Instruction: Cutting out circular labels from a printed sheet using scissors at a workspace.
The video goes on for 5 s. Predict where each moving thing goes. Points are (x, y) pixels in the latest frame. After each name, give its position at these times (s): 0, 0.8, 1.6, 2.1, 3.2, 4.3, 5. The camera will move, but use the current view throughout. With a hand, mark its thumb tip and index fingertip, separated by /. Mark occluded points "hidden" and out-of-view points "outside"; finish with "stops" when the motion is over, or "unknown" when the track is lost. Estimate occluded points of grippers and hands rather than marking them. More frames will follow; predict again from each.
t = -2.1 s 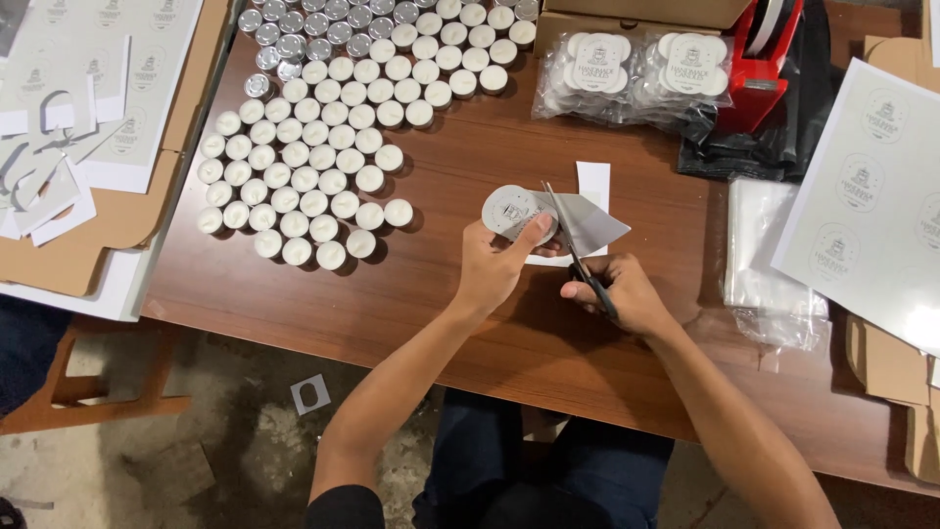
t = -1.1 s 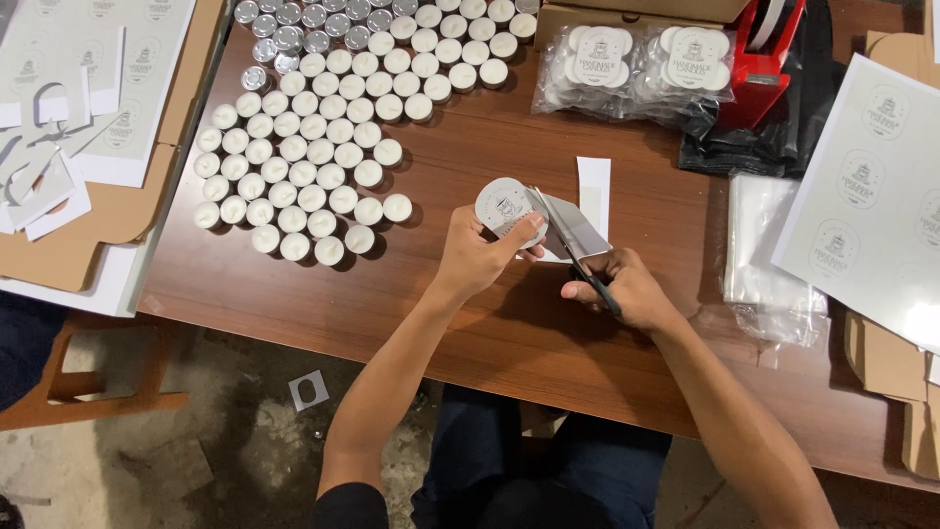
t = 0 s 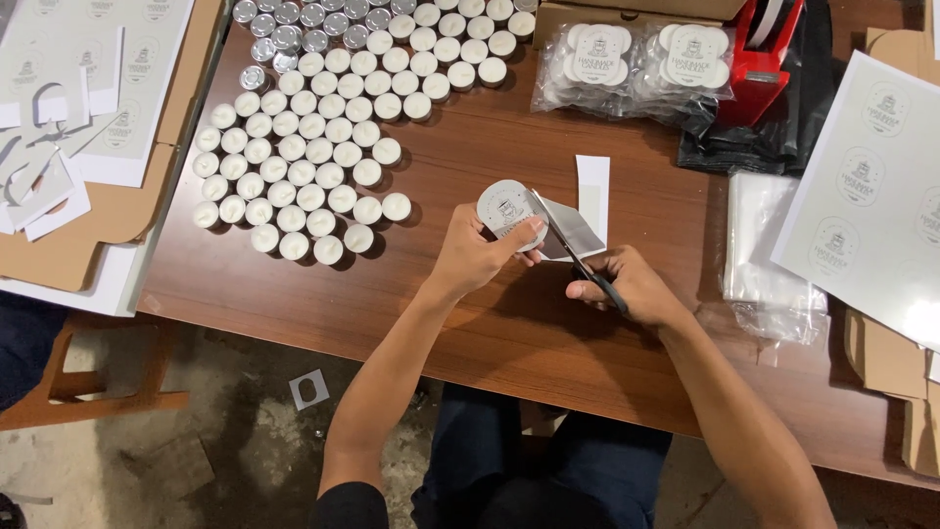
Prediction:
black-handled scissors: (574, 257) (574, 258) (573, 258) (572, 256) (570, 251) (639, 233) (634, 229)
oval printed label: (511, 213) (512, 215) (516, 217) (515, 218) (513, 211) (578, 236) (559, 273)
small pointed paper offcut: (574, 231) (574, 232) (574, 236) (571, 236) (557, 221) (532, 182) (532, 182)
left hand: (540, 227)/(541, 229) (540, 228)/(541, 232) (544, 233)/(545, 235) (543, 232)/(543, 236) (528, 199)/(529, 206) (534, 208)/(566, 234) (559, 251)/(548, 268)
right hand: (563, 293)/(591, 300) (562, 292)/(595, 301) (562, 292)/(594, 302) (561, 292)/(594, 302) (554, 282)/(593, 299) (576, 244)/(603, 262) (570, 253)/(583, 245)

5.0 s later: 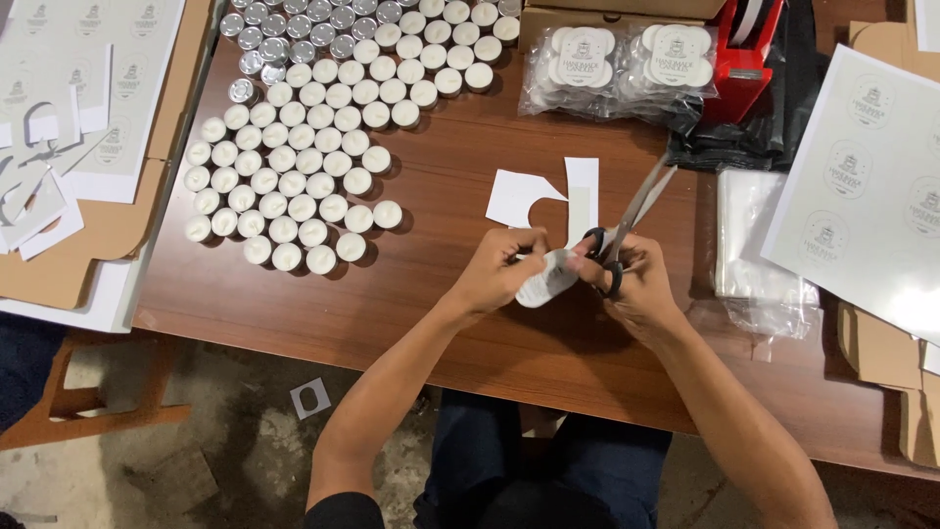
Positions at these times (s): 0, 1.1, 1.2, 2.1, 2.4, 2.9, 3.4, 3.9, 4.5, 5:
black-handled scissors: (620, 232) (559, 254) (557, 255) (556, 256) (557, 256) (557, 257) (600, 238) (624, 223) (637, 210) (623, 219)
oval printed label: (548, 278) (503, 224) (504, 223) (505, 225) (506, 224) (504, 223) (529, 234) (559, 243) (582, 262) (569, 258)
left hand: (547, 256)/(536, 273) (534, 215)/(531, 228) (536, 220)/(529, 233) (541, 220)/(538, 230) (543, 220)/(541, 230) (537, 220)/(536, 230) (553, 239)/(549, 245) (543, 220)/(546, 256) (572, 257)/(573, 255) (553, 228)/(556, 234)
right hand: (558, 257)/(570, 250) (542, 287)/(558, 300) (542, 291)/(561, 303) (542, 294)/(559, 305) (543, 294)/(561, 306) (543, 294)/(565, 308) (557, 264)/(565, 265) (580, 249)/(590, 252) (591, 240)/(600, 238) (584, 253)/(595, 246)

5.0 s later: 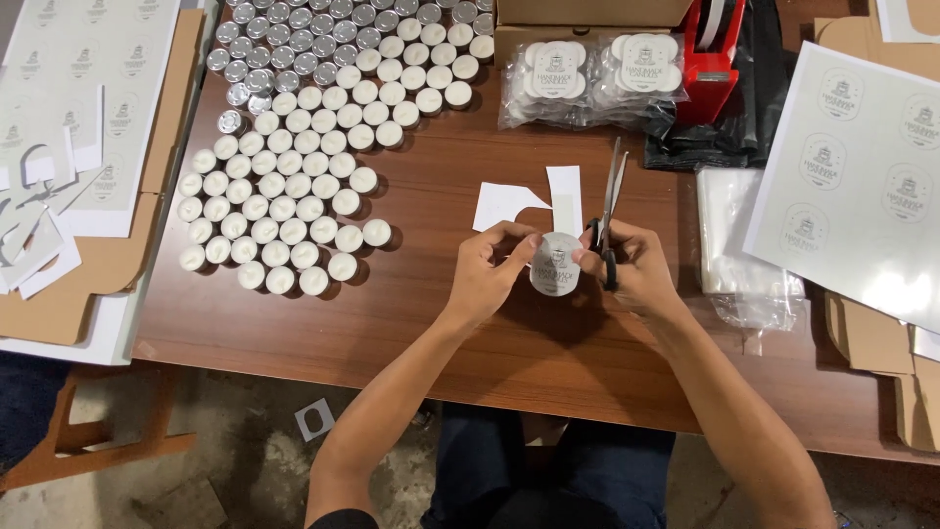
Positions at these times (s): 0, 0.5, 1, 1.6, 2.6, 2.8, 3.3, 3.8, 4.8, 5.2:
black-handled scissors: (605, 223) (616, 223) (610, 226) (565, 243) (551, 259) (552, 259) (549, 259) (550, 259) (551, 260) (576, 240)
oval printed label: (555, 264) (560, 261) (538, 271) (501, 235) (496, 238) (495, 235) (493, 234) (494, 236) (494, 236) (508, 238)
left hand: (537, 236)/(541, 242) (531, 236)/(547, 246) (546, 268)/(540, 272) (530, 235)/(529, 240) (527, 242)/(519, 241) (526, 244)/(517, 239) (523, 245)/(516, 235) (530, 246)/(519, 236) (529, 245)/(519, 242) (529, 242)/(526, 252)
right hand: (570, 258)/(580, 251) (573, 256)/(586, 249) (565, 261)/(575, 252) (542, 273)/(555, 277) (541, 297)/(560, 304) (543, 299)/(565, 306) (541, 301)/(563, 308) (541, 303)/(565, 309) (543, 298)/(569, 306) (544, 272)/(557, 269)

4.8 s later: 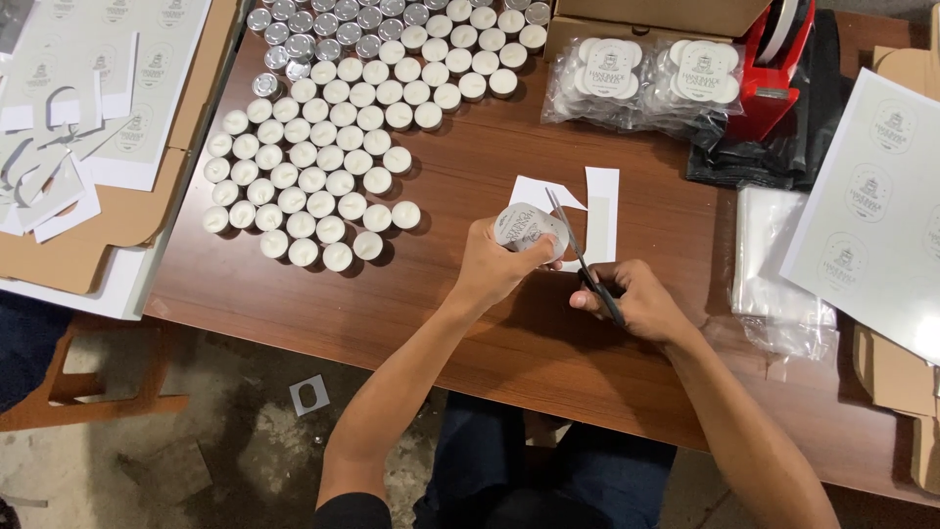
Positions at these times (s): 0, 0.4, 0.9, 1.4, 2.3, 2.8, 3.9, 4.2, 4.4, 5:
black-handled scissors: (583, 263) (613, 246) (667, 227) (659, 225) (641, 230) (650, 228) (675, 205) (667, 212) (659, 204) (649, 191)
oval printed label: (530, 232) (546, 236) (595, 258) (596, 249) (579, 245) (580, 260) (505, 198) (521, 211) (524, 207) (482, 186)
small pointed paper offcut: (535, 193) (535, 193) (535, 193) (535, 193) (535, 193) (535, 193) (535, 193) (535, 193) (535, 193) (519, 216)
white paper scrap with U-shaped cutout: (599, 235) (599, 235) (599, 235) (599, 235) (599, 235) (599, 235) (599, 235) (599, 235) (599, 235) (580, 216)
left hand: (566, 245)/(556, 241) (567, 242)/(563, 252) (588, 278)/(577, 287) (583, 256)/(583, 252) (567, 240)/(568, 231) (580, 259)/(587, 239) (511, 200)/(512, 192) (517, 210)/(521, 206) (522, 209)/(528, 206) (485, 192)/(460, 176)
right hand: (570, 301)/(595, 312) (576, 274)/(588, 272) (614, 246)/(624, 258) (605, 252)/(622, 254) (593, 256)/(605, 264) (593, 249)/(604, 254) (668, 239)/(703, 233) (668, 240)/(702, 234) (666, 236)/(695, 225) (535, 248)/(545, 192)

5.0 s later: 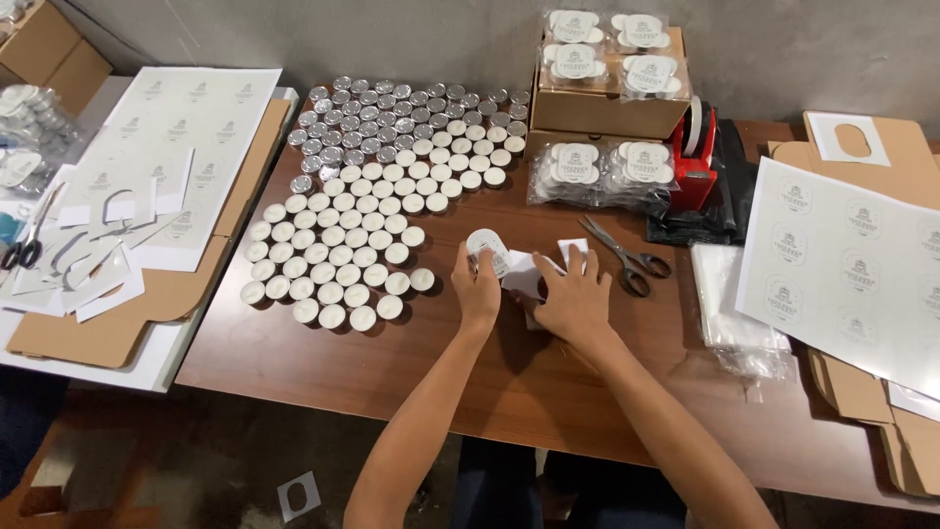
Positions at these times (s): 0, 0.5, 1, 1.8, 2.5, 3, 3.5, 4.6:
black-handled scissors: (621, 253) (621, 253) (621, 253) (621, 253) (621, 253) (627, 247) (641, 251) (674, 280)
oval printed label: (489, 253) (520, 272) (526, 267) (526, 263) (535, 251) (528, 233) (529, 244) (529, 244)
small pointed paper offcut: (523, 272) (569, 292) (581, 303) (640, 267) (733, 230) (742, 238) stops
white paper scrap with U-shaped cutout: (571, 267) (608, 330) (609, 340) (652, 328) (755, 276) (761, 292) stops
left hand: (493, 255)/(469, 247) (518, 270)/(512, 267) (521, 268)/(511, 245) (530, 279)/(525, 265) (539, 281)/(535, 269) (539, 279)/(531, 252) (545, 281)/(534, 260) (551, 284)/(534, 264)
right hand: (535, 304)/(538, 258) (551, 334)/(572, 288) (572, 340)/(602, 275) (659, 288)/(656, 226) (739, 249)/(744, 214) (632, 276)/(629, 257) (627, 275)/(637, 256) (642, 308)/(670, 300)

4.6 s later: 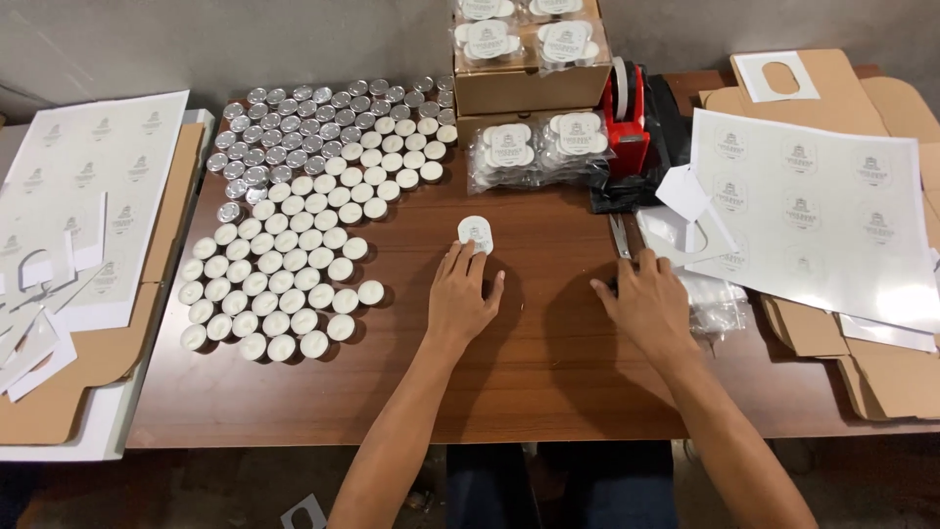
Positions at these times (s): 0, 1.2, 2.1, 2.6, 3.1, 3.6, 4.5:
left hand: (503, 274)/(484, 255) (499, 272)/(483, 254) (492, 271)/(479, 250) outside/(655, 512) outside (460, 382)/(444, 371) (458, 377)/(447, 365)
right hand: (597, 282)/(624, 269) (565, 292)/(579, 254) (567, 336)/(584, 299) (576, 340)/(589, 298) (581, 334)/(593, 294) (578, 342)/(589, 303) (714, 248)/(727, 237)

